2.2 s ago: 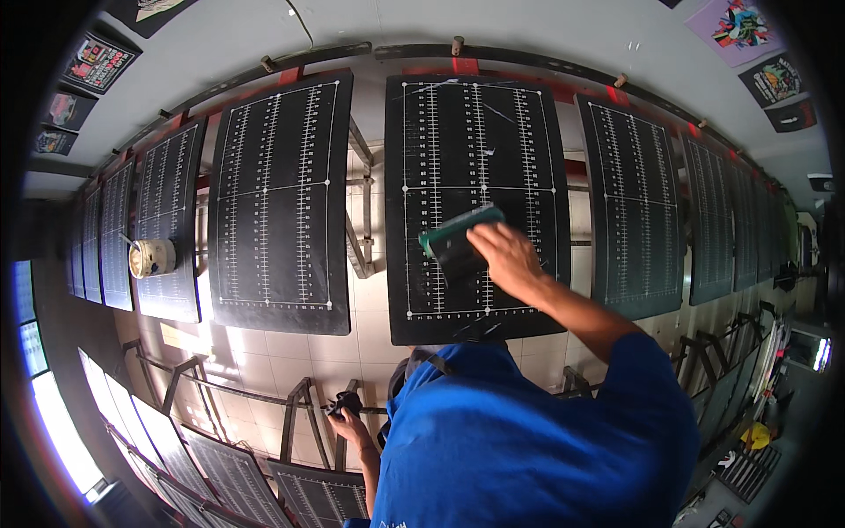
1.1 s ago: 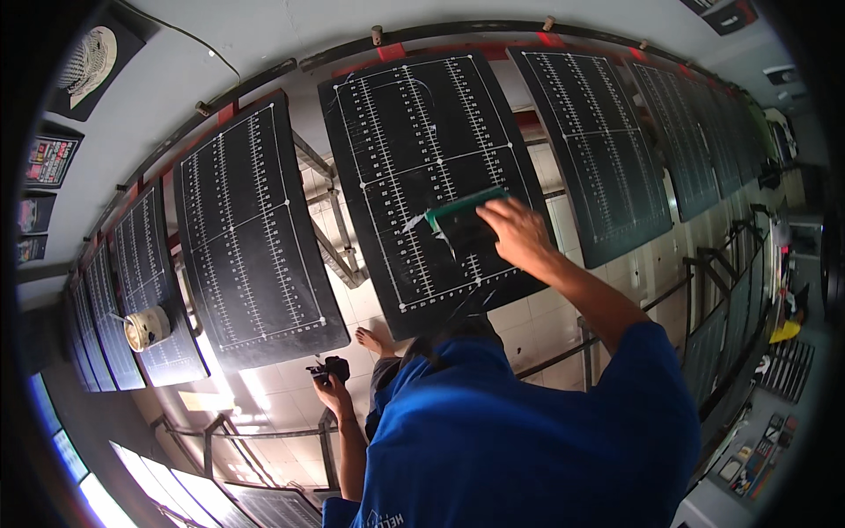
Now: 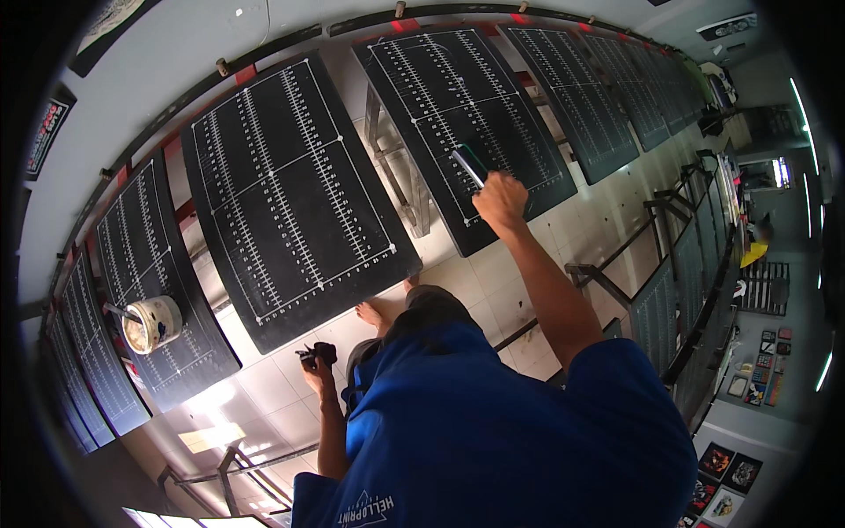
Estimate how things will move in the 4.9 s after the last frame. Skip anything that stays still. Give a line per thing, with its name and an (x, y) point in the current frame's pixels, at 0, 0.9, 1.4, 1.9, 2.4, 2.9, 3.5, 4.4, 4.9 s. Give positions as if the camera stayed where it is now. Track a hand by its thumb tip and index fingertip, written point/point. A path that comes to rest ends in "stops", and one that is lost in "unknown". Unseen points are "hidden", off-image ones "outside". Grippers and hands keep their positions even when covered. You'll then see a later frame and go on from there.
green-bladed squeegee with black handle: (471, 168) (481, 140) (286, 186) (281, 194) (416, 103) (498, 210) (511, 132) (318, 111) (469, 67)
small black camera: (318, 355) (319, 380) (343, 392) (339, 398) (320, 399) (310, 375) (324, 398) (340, 403) (360, 378)
left hand: (316, 356)/(309, 353) (317, 379)/(311, 380) (341, 395)/(336, 396) (334, 401)/(333, 404) (316, 400)/(310, 401) (306, 376)/(300, 377) (321, 398)/(319, 401) (333, 404)/(332, 406) (358, 381)/(355, 382)
right hand: (485, 192)/(492, 188) (503, 154)/(502, 155) (300, 178)/(303, 163) (312, 189)/(305, 180) (444, 108)/(435, 97) (530, 208)/(511, 200) (535, 137)/(526, 131) (354, 112)/(348, 95) (490, 72)/(490, 56)

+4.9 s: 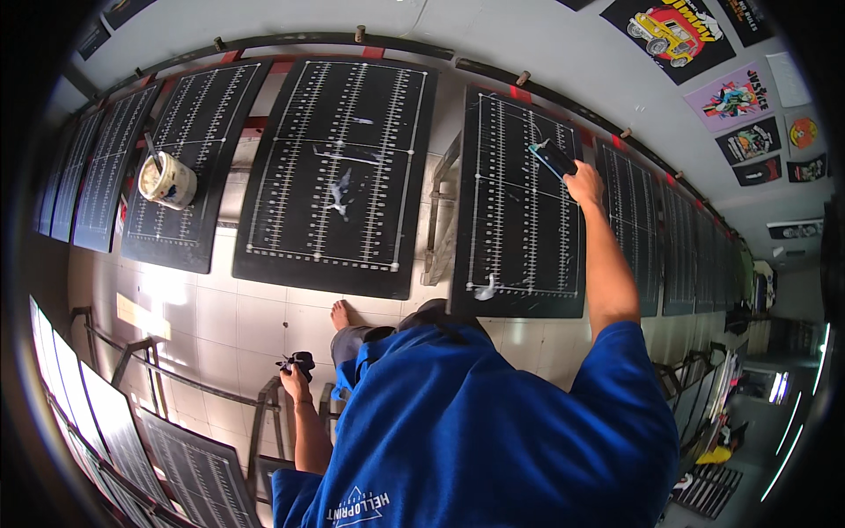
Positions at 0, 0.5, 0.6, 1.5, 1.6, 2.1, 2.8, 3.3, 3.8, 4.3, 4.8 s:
green-bladed squeegee with black handle: (552, 160) (498, 239) (499, 262) (558, 243) (555, 224) (383, 202) (469, 224) (557, 316) (539, 283) (547, 214) (506, 281)
small black camera: (297, 363) (387, 390) (396, 392) (396, 405) (395, 409) (383, 404) (386, 405) (399, 389) (380, 379) (352, 372) (329, 348)
left hand: (293, 363)/(291, 363) (385, 392)/(378, 393) (395, 395)/(388, 396) (393, 407)/(390, 408) (392, 412)/(389, 413) (381, 407)/(378, 410) (383, 408)/(380, 410) (396, 390)/(389, 392) (377, 381)/(371, 382) (351, 372)/(345, 373) (326, 346)/(321, 347)
right hand: (566, 174)/(574, 160) (524, 239)/(509, 231) (522, 251)/(507, 250) (581, 228)/(569, 223) (582, 217)/(569, 210) (414, 197)/(403, 187) (502, 215)/(484, 211) (579, 322)/(569, 311) (553, 299)/(548, 279) (564, 231)/(563, 218) (525, 302)/(525, 293)

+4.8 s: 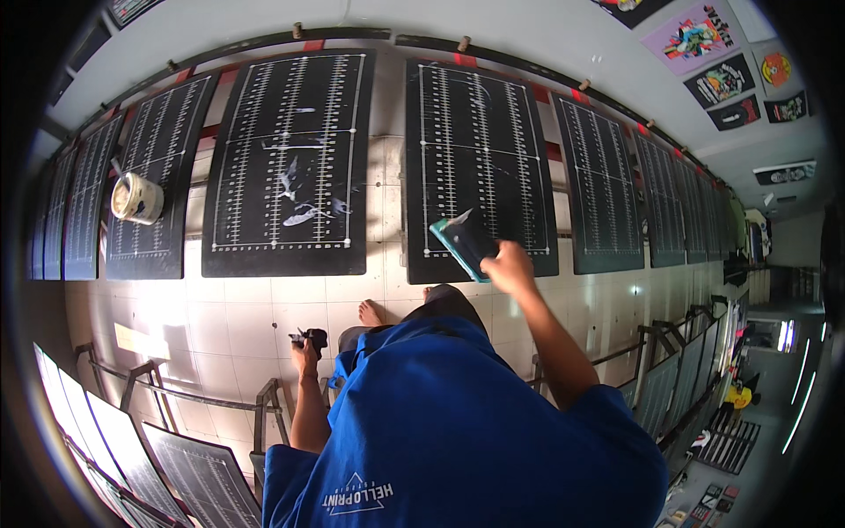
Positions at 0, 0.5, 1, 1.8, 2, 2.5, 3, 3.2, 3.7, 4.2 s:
green-bladed squeegee with black handle: (466, 244) (241, 208) (219, 193) (438, 173) (494, 273) (481, 254) (481, 213) (505, 218) (457, 237) (456, 262)
small black camera: (310, 339) (314, 357) (310, 362) (311, 325) (321, 312) (328, 317) (331, 344) (331, 377) (346, 343) (346, 357)
left hand: (307, 337)/(303, 339) (310, 356)/(307, 356) (306, 365)/(307, 364) (307, 330)/(309, 328) (319, 313)/(319, 310) (326, 316)/(325, 312) (329, 340)/(326, 343) (330, 369)/(327, 373) (344, 344)/(342, 344) (343, 354)/(341, 354)
right hand: (488, 263)/(488, 254) (275, 214)/(267, 197) (245, 186)/(238, 183) (475, 205)/(466, 180) (516, 296)/(508, 271) (500, 277)/(493, 253) (503, 235)/(492, 210) (524, 237)/(519, 210) (476, 249)/(463, 230) (486, 277)/(469, 255)

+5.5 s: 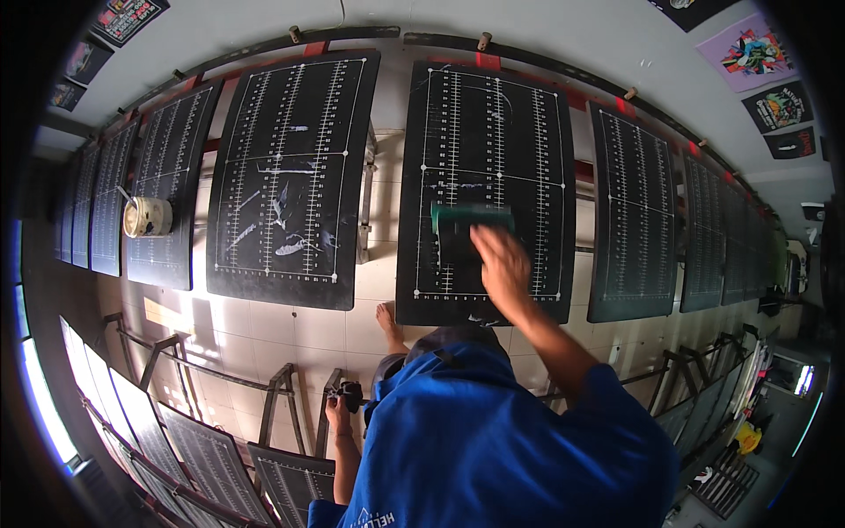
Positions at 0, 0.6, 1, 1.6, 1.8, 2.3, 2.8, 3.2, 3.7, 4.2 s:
green-bladed squeegee with black handle: (470, 228) (499, 141) (486, 83) (445, 235) (460, 224) (522, 145) (542, 97) (553, 196) (510, 311) (512, 221)
small black camera: (346, 395) (362, 410) (358, 421) (356, 404) (361, 408) (349, 410) (331, 393) (309, 363) (273, 317) (262, 307)
left hand: (341, 395)/(341, 395) (357, 411)/(358, 415) (353, 416)/(354, 419) (353, 407)/(354, 408) (357, 410)/(358, 410) (342, 410)/(344, 411) (328, 396)/(328, 395) (307, 361)/(308, 359) (269, 312)/(272, 310) (259, 304)/(262, 300)
right hand: (494, 254)/(478, 230) (520, 167)/(518, 152) (472, 83)/(475, 86) (473, 249)/(454, 228) (491, 236)/(472, 218) (545, 166)/(538, 153) (564, 114)/(555, 99) (570, 223)/(572, 198) (502, 339)/(520, 325) (513, 251)/(522, 239)

